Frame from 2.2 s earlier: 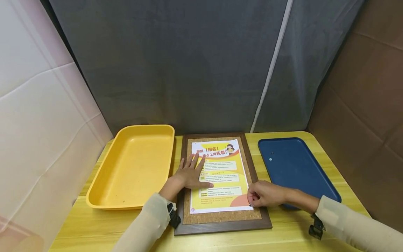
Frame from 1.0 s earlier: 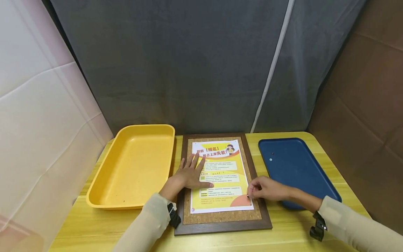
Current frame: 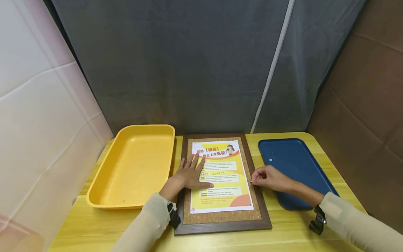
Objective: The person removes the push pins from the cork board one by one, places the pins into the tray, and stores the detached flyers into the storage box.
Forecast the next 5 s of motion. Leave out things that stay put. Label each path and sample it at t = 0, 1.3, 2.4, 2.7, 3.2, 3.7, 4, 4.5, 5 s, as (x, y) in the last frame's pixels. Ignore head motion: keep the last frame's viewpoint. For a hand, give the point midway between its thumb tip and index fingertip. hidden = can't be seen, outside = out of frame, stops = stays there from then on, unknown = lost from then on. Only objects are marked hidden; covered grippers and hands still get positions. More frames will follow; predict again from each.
black push pin: (251, 182) (271, 165) (278, 162) stops
right hand: (245, 182) (263, 164) (270, 161) (268, 162) (268, 163) (269, 162) (269, 161) (261, 163) (247, 169)

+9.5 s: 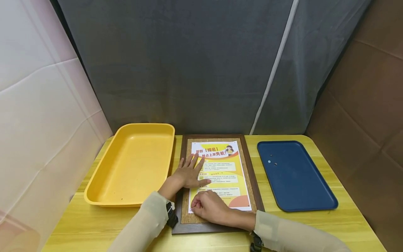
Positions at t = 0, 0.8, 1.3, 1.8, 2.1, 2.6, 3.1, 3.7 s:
pink push pin: (191, 209) (191, 210) (197, 208) (204, 203) (210, 198) (220, 192) (228, 187) hidden
right hand: (184, 208) (185, 209) (189, 207) (196, 201) (202, 197) (213, 191) (221, 186) unknown

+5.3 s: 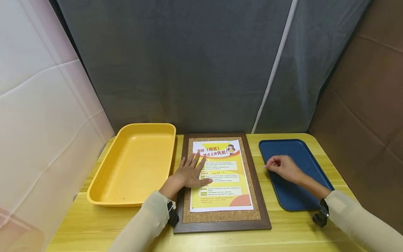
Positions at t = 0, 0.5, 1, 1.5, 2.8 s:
right hand: (257, 166) (265, 165) stops

